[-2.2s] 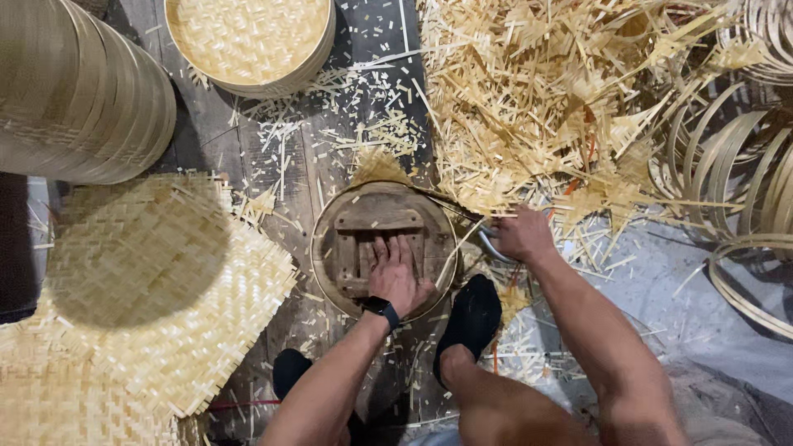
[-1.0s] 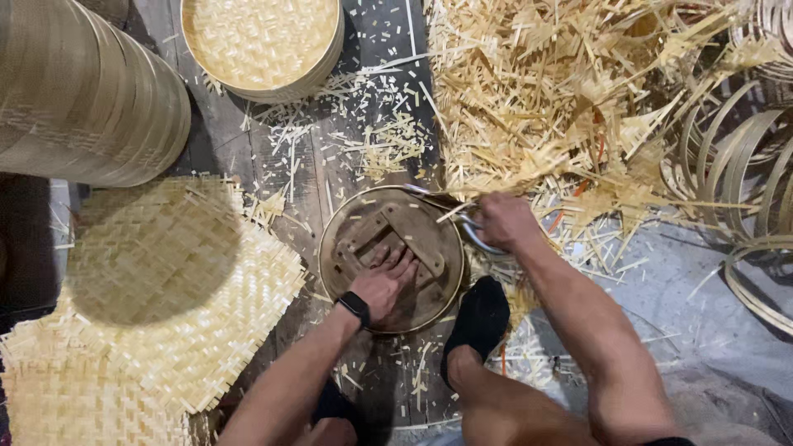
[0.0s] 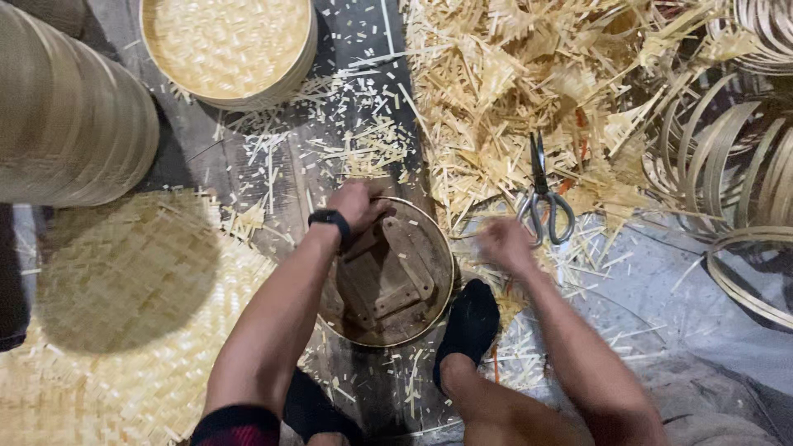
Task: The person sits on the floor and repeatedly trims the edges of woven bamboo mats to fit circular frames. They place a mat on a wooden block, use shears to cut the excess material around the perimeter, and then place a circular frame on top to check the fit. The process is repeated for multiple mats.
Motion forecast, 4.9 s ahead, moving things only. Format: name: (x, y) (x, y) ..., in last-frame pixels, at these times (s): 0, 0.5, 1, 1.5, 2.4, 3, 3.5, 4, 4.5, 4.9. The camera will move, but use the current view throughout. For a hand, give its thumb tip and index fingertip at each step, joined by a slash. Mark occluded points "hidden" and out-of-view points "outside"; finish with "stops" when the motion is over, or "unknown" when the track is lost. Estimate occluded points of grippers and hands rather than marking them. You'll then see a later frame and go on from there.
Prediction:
round wooden mold block: (387, 273) (390, 268) (373, 273) (370, 269) (373, 252) (422, 255) (420, 266) (377, 254) stops
round woven bamboo tray: (384, 273) (391, 264) (371, 276) (361, 278) (369, 263) (392, 278) (301, 220) (356, 266) (355, 162) outside
left hand: (387, 200)/(383, 192) (392, 197)/(384, 189) (305, 253)/(298, 263) (319, 307)/(329, 321) (366, 316)/(369, 317) (353, 295)/(342, 258) (190, 200)/(215, 225) (332, 228)/(312, 208) (344, 253)/(362, 231) (248, 99)/(253, 77)
right hand: (477, 237)/(487, 224) (446, 241)/(453, 246) (441, 266)/(443, 267) (440, 262)/(443, 265) (444, 260)/(456, 244) (430, 245)/(416, 229) (470, 257)/(440, 246) (468, 284)/(462, 270) (465, 289)/(464, 278) (464, 303)/(464, 291)

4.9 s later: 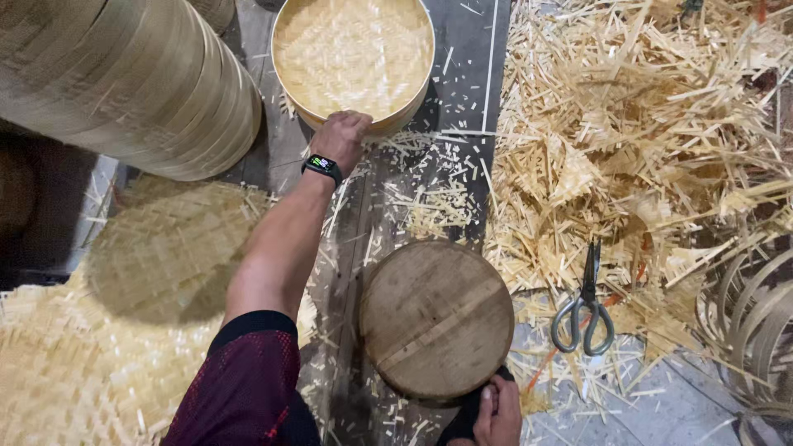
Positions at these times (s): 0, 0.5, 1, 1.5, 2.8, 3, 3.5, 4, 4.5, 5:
round woven bamboo tray: (353, 53) (357, 57) (363, 39) stops
square woven bamboo mat: (186, 287) (186, 287) (180, 284) (319, 318) (403, 294) (402, 291) (406, 297) (432, 316) (397, 289) (393, 272)
square woven bamboo mat: (64, 378) (64, 378) (64, 378) (64, 378) (82, 353) (86, 362) (99, 367) stops
left hand: (356, 136)/(368, 120) (353, 124)/(368, 115) (259, 342)/(258, 315) (347, 418)/(369, 401) (11, 439)/outside (189, 342)/(117, 346) (334, 309)/(322, 308) (395, 391)/(397, 384) (329, 302)/(314, 302) (333, 289)/(313, 286)
right hand: (488, 388)/(490, 375) (486, 386)/(488, 374) (456, 352)/(443, 366) (502, 338)/(465, 334) (484, 326)/(488, 317) (481, 326)/(486, 316) (417, 350)/(428, 313) (395, 342)/(400, 306) (386, 341)/(393, 304) (702, 391)/(766, 394)

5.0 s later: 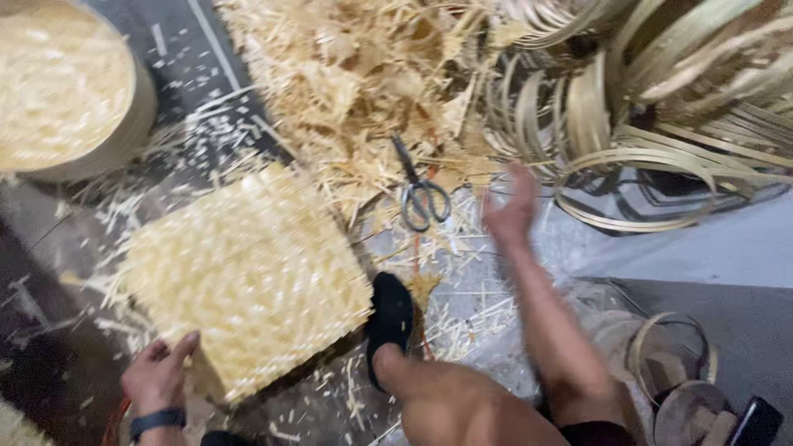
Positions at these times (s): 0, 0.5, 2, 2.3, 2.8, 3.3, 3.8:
square woven bamboo mat: (248, 282) (225, 282) (240, 289) stops
thin bamboo hoop: hidden hidden (376, 251) (242, 286) (174, 285) (235, 304) (218, 295)
bundle of thin bamboo hoops: (638, 190) (640, 193) (479, 264) stops
left hand: (192, 338)/(171, 351) (179, 330)/(158, 352) (170, 298)/(167, 262) (62, 332)/(115, 331) (67, 359)/(117, 376) (82, 327)/(123, 321) (72, 350)/(108, 357)
right hand: (486, 195)/(511, 169) (643, 206)/(680, 149) (459, 148)/(447, 176) (308, 171)/(290, 157) (293, 208)/(286, 168) (309, 211)/(290, 221) (308, 220)/(306, 219)

